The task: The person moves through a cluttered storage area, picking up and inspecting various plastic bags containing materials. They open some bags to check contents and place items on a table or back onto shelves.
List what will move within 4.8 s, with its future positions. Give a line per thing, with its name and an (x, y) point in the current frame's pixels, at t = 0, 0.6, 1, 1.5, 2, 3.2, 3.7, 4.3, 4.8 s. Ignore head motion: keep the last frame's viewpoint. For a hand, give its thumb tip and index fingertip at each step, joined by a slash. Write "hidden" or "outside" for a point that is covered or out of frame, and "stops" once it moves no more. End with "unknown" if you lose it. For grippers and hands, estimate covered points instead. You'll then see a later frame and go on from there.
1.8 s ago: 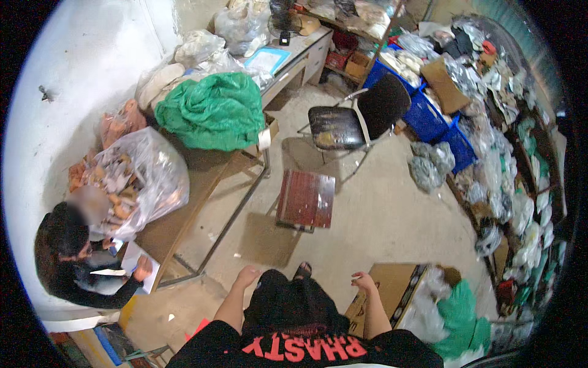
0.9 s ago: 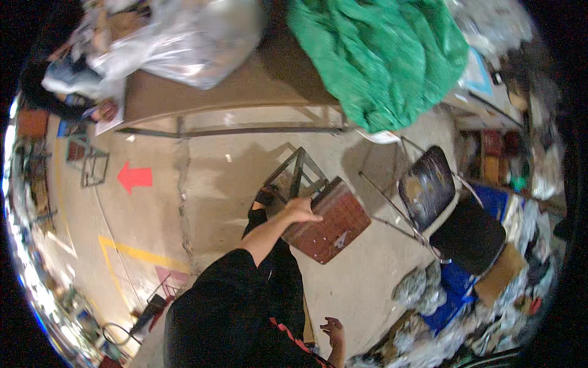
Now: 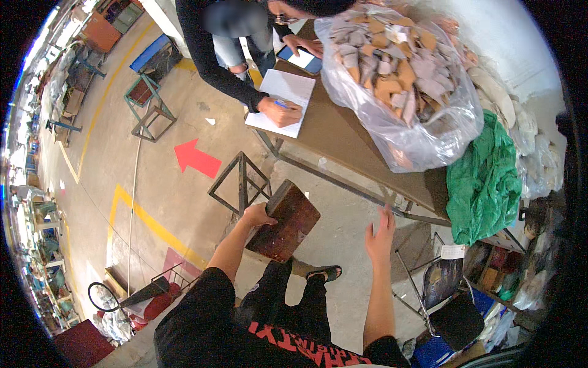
metal stool with red-brown wooden seat: (280, 221) (243, 199) (227, 178) (214, 169) (208, 174) hidden hidden hidden hidden
clear bag of orange round pieces: (450, 54) (450, 54) (450, 54) (450, 54) (450, 54) (450, 54) (450, 54) (442, 50) (478, 54)
left hand: (275, 224)/(265, 209) (230, 192)/(227, 179) (216, 165)/(204, 152) (218, 182)/(205, 166) (249, 224)/(242, 211) (484, 192)/(492, 159) (469, 200)/(464, 178) (485, 208)/(478, 178) (460, 143)/(463, 124)
right hand: (371, 226)/(381, 207) (353, 196)/(373, 164) (354, 196)/(374, 164) (349, 194)/(370, 162) (369, 232)/(377, 212) (540, 194)/(545, 183) (521, 147)/(523, 136) (442, 50)/(446, 39) (472, 27)/(468, 27)

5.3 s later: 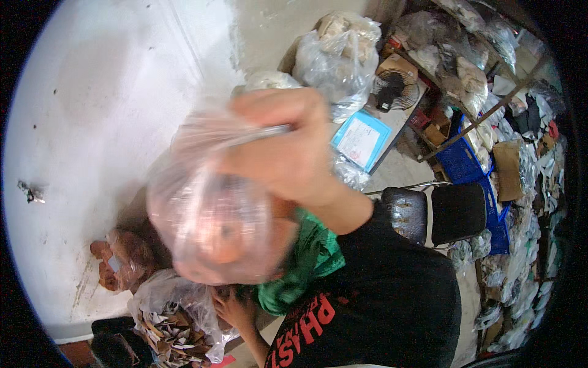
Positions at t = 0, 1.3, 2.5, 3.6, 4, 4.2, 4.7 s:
clear bag of orange round pieces: (225, 207) (487, 168) (398, 44) hidden hidden hidden (417, 107)
left hand: (246, 292)/(231, 283) (253, 229)/(239, 220) (350, 216)/(329, 208) (356, 241)/(350, 230) (348, 262)/(341, 253) (332, 272)/(321, 264) (304, 305)/(288, 295)
right hand: (223, 163)/(242, 153) (521, 154)/(520, 155) (389, 32)/(389, 32) (379, 24)/(378, 19) (303, 41)/(296, 36) (258, 102)/(251, 101) (182, 226)/(177, 227)

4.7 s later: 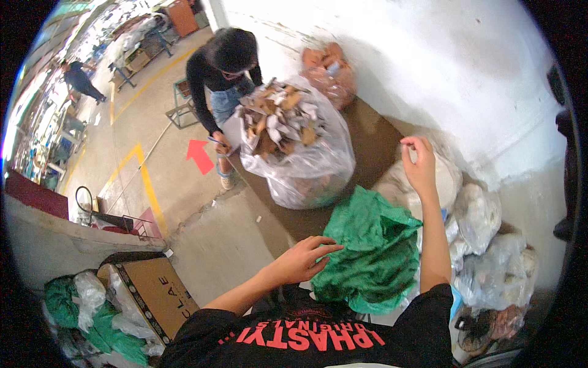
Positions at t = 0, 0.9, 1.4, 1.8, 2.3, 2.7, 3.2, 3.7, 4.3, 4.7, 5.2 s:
open clear bag of orange bundles: (328, 74) (328, 74) (334, 74) (352, 87) (359, 92) (363, 92) (359, 88) (345, 77) stops
left hand: (327, 262)/(343, 247) (312, 121)/(322, 110) (320, 52)/(316, 52) (339, 64)/(331, 63) (336, 71)/(338, 66) (112, 135)/(112, 136) (50, 244)/(33, 233) (53, 163)/(52, 167) (117, 217)/(110, 209) (75, 231)/(71, 226) (44, 222)/(39, 236)
right hand: (407, 148)/(406, 143) (367, 78)/(365, 65) (355, 85)/(364, 88) (367, 100)/(377, 107) (386, 102)/(396, 109) (388, 101)/(397, 110) (382, 97)/(390, 104) (364, 83)/(370, 86) (221, 71)/(226, 70) (147, 153)/(145, 153) (189, 167)/(193, 170)

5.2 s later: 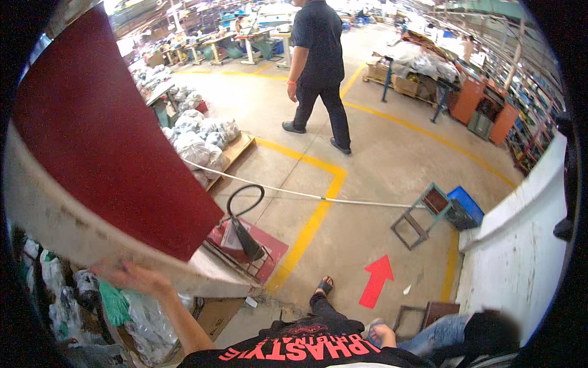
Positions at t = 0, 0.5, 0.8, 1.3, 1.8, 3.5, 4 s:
left hand: (121, 265)/(93, 269) (113, 294)/(97, 316) (115, 315)/(101, 330) (246, 290)/(239, 295) (371, 274)/(365, 275) unknown
right hand: (371, 330)/(368, 333) (358, 199)/(356, 203) (337, 184)/(336, 187) (338, 172)/(341, 175) (305, 236)/(307, 235) unknown

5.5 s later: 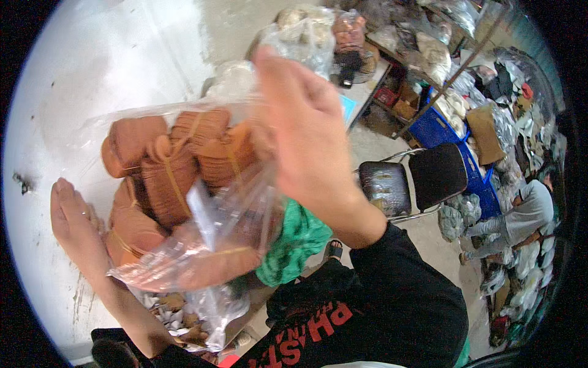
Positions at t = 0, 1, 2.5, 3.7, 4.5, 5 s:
open clear bag of orange bundles: (184, 193) (449, 125) (367, 25) (373, 31) stops
left hand: (60, 183)/(72, 182) (431, 111)/(426, 118) (353, 8)/(351, 12) (426, 36)/(429, 42) (290, 188)/(258, 204) (291, 207)/(260, 222)
right hand: (265, 53)/(259, 106) (487, 128)/(484, 136) (386, 15)/(383, 19) (380, 44)/(377, 42) (300, 161)/(262, 144) (299, 139)/(293, 133)

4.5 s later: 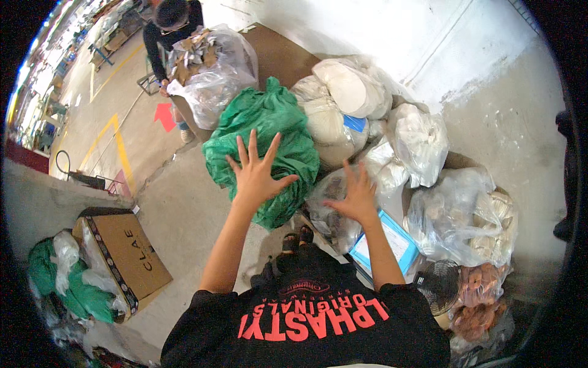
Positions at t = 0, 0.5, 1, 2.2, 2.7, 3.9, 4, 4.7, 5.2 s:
crumpled clear plastic bag: (335, 207) (341, 205) (382, 190) (283, 75) (241, 122) (258, 127) (271, 128) (314, 235) (318, 224)
left hand: (290, 178)/(275, 139) (276, 183)/(264, 146) (273, 183)/(266, 146) (280, 186)/(270, 150) (268, 183)/(261, 159) (241, 166)/(256, 147) (238, 164)/(251, 142) (318, 241)/(335, 229) (349, 208)/(354, 197)
right hand: (327, 202)/(349, 160) (357, 211)/(365, 205) (414, 194)/(412, 196) (365, 66)/(355, 65) (258, 135)/(265, 114) (300, 147)/(300, 137) (311, 147)/(311, 138) (328, 251)/(335, 250) outside

